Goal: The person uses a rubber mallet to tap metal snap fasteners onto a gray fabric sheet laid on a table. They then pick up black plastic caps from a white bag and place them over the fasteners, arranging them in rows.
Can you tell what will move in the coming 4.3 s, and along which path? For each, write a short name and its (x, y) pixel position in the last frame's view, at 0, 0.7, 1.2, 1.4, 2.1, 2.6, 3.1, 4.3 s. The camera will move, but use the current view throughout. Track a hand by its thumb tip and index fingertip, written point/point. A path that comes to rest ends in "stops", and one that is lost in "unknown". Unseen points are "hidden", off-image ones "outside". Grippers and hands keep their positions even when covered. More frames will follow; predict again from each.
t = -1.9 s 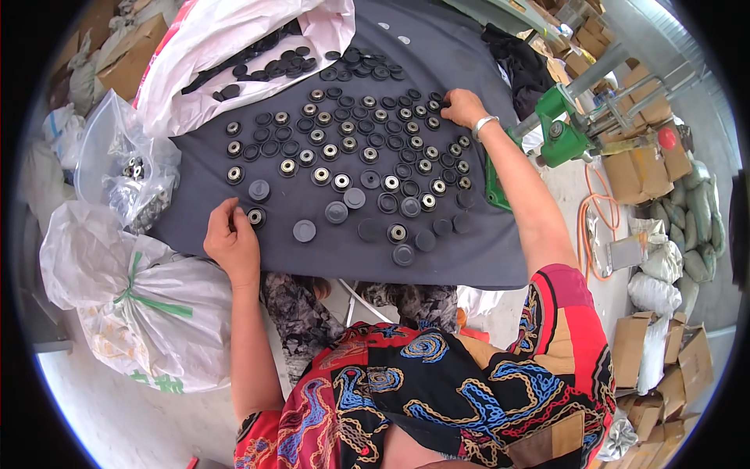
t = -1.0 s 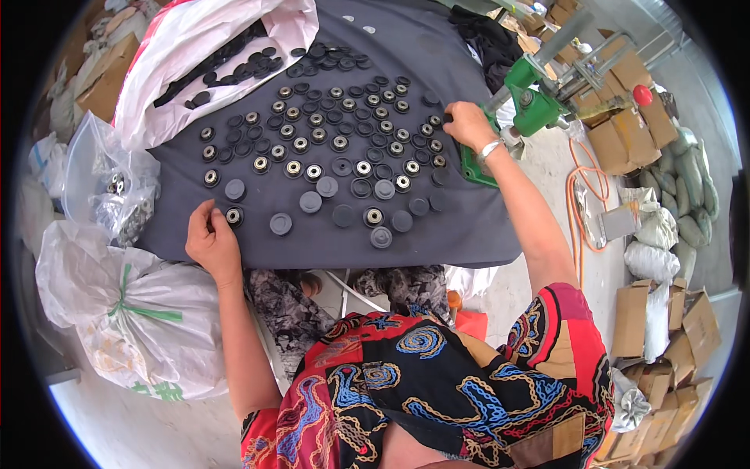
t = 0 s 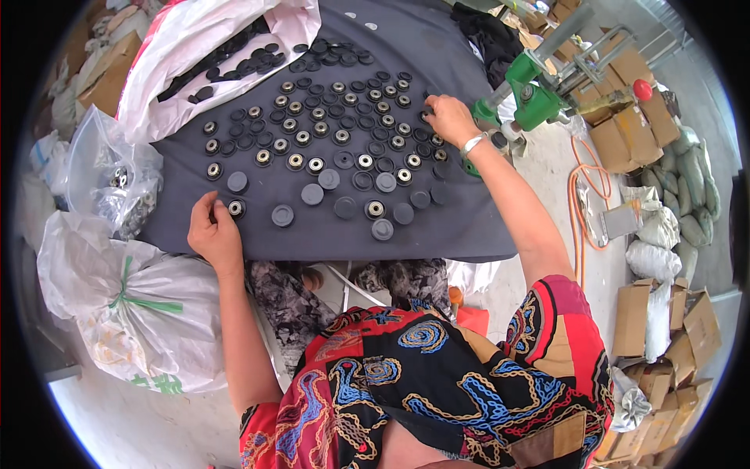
black plastic cap: hidden (451, 126) (434, 113) (426, 115) stops
black plastic cap: (424, 150) (424, 150) (424, 150) (424, 150) (421, 148) (462, 168) (438, 137) (441, 132)
right hand: (426, 118)/(427, 109) (445, 136)/(448, 121) (434, 122)/(431, 106) (429, 121)/(427, 110) (427, 153)/(416, 140) (464, 179)/(463, 162) (438, 147)/(440, 131) (467, 172)/(470, 157)

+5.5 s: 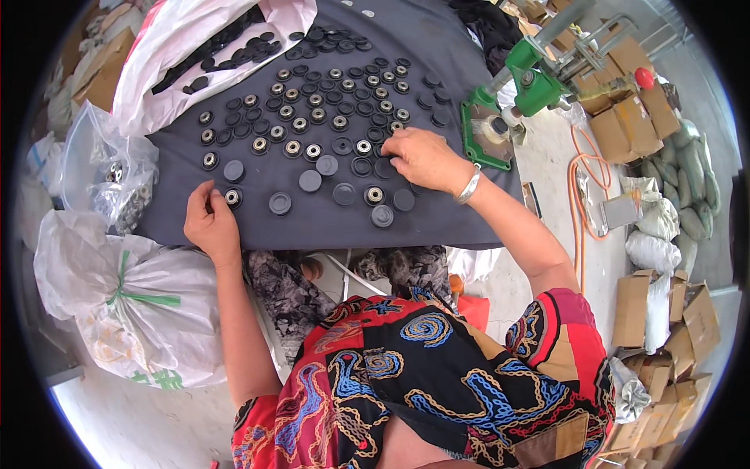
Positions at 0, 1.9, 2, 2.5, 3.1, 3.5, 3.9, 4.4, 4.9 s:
black plastic cap: (383, 150) (464, 190) (463, 190) (419, 135) (420, 131) stops
black plastic cap: (361, 165) (361, 165) (361, 165) (361, 165) (361, 165) (361, 165) (471, 162) (467, 144) (440, 142)
right hand: (397, 161)/(391, 152) (462, 198)/(464, 184) (462, 197)/(463, 182) (421, 146)/(420, 127) (389, 148)/(389, 131) (364, 174)/(362, 155) (459, 171)/(465, 158) (461, 157)/(466, 139) (436, 144)/(450, 136)

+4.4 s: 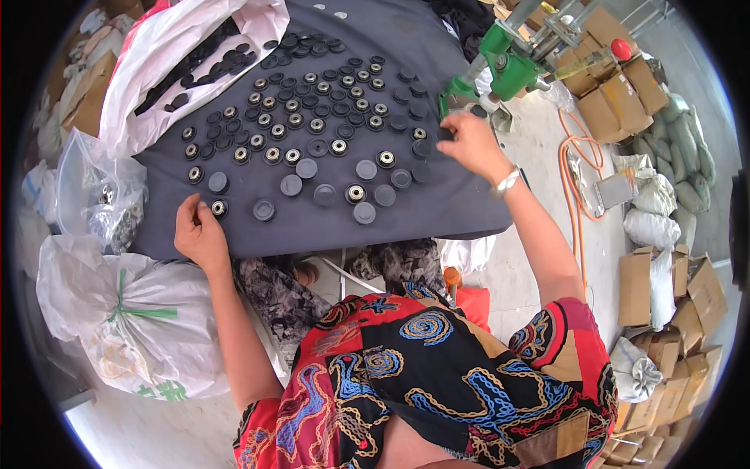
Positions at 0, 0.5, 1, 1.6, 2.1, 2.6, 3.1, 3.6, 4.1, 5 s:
black plastic cap: (445, 134) (419, 135) hidden hidden hidden hidden (416, 133) hidden hidden hidden
small round metal fastener: hidden hidden hidden hidden hidden hidden (287, 238) (322, 141) (320, 147) hidden
left hand: (200, 205)/(196, 197) (200, 205)/(197, 197) (201, 205)/(199, 197) (112, 175)/(111, 174) (136, 173)/(129, 171) (139, 184)/(144, 187) (275, 232)/(290, 235) (187, 200)/(187, 197) (194, 204)/(192, 199) (198, 206)/(197, 201)
right hand: (441, 148)/(444, 129) (415, 137)/(429, 128) (419, 129)/(438, 118) (384, 117)/(392, 111) (388, 147)/(394, 139) (322, 179)/(312, 154) (293, 248)/(278, 231) (329, 144)/(324, 133) (330, 151)/(324, 141) (250, 105)/(250, 101)

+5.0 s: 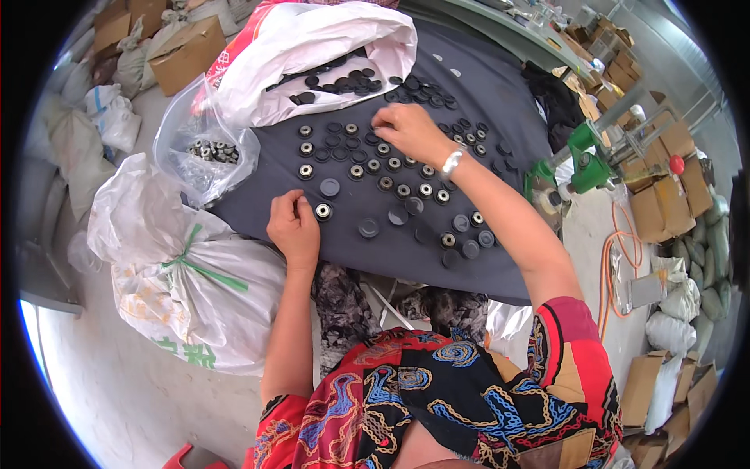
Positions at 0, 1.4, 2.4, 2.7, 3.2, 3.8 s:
white woven sack with green print: (187, 270) (187, 270) (187, 270) (202, 290) stops
green plastic tie strip: (190, 263) (190, 263) (190, 263) (200, 265) (224, 269) (206, 270)
left hand: (299, 199)/(300, 195) (310, 208)/(311, 201) (145, 278)/(142, 276) (199, 267)/(191, 274) (213, 267)/(212, 269) (199, 293)/(209, 301)
right hand: (378, 131)/(377, 127) (321, 78)/(320, 66) (231, 204)/(240, 195) (203, 251)/(203, 245) (212, 257)/(223, 255) (217, 251)/(227, 259)

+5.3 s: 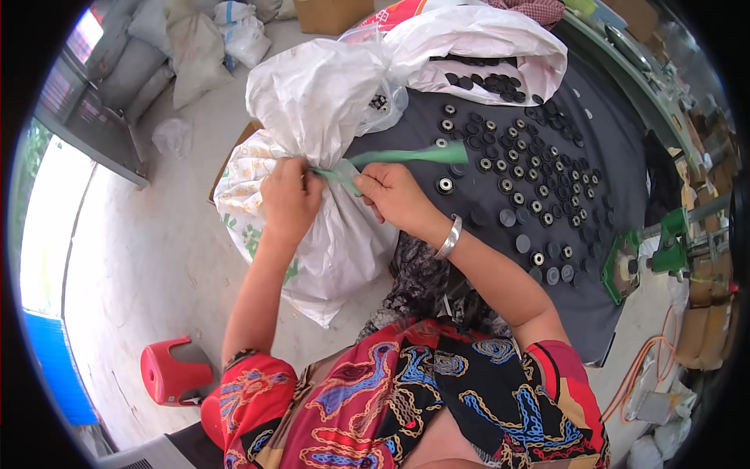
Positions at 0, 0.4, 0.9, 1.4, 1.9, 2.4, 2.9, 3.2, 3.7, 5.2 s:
white woven sack with green print: (314, 193) (316, 186) (312, 193) (320, 198) (303, 221) (300, 229) (303, 200) (312, 155) (329, 212) (259, 253)
green plastic tie strip: (352, 168) (330, 160) (237, 141) (430, 30) (485, 105) (104, 202) (552, 115) (650, 142) hidden (309, 357)
left hand: (305, 171)/(302, 167) (294, 166)/(295, 160) (250, 109)/(259, 101) (378, 69)/(357, 70) (417, 172)/(386, 177) (128, 197)/(140, 221) outside (596, 191)/(606, 185) unknown
right hand: (356, 183)/(358, 194) (323, 176)/(325, 158) (353, 170)/(359, 149) (352, 159)/(341, 125) (350, 229)/(321, 193) (315, 187)/(304, 139) (349, 253)/(354, 234) (313, 252)/(310, 234) (378, 150)/(411, 116) (304, 279)/(310, 224)

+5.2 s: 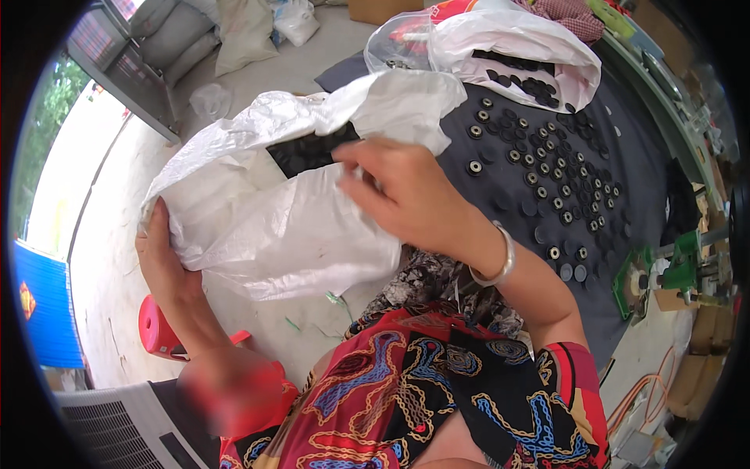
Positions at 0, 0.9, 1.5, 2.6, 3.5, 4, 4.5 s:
white woven sack with green print: (293, 188) (311, 160) (310, 179) (335, 189) (331, 187) (325, 184) (325, 185)
left hand: (157, 199)/(168, 186) (210, 176)/(188, 167) (273, 182)/(270, 166) (252, 197)/(255, 193) (329, 171)/(332, 159) (275, 154)/(278, 162) (286, 185)/(288, 183)
right hand: (334, 214)/(350, 166) (353, 198)/(335, 175) (335, 141)/(310, 105) (364, 250)/(355, 235) (375, 186)/(371, 180) (349, 144)/(340, 132) (313, 170)/(302, 166)

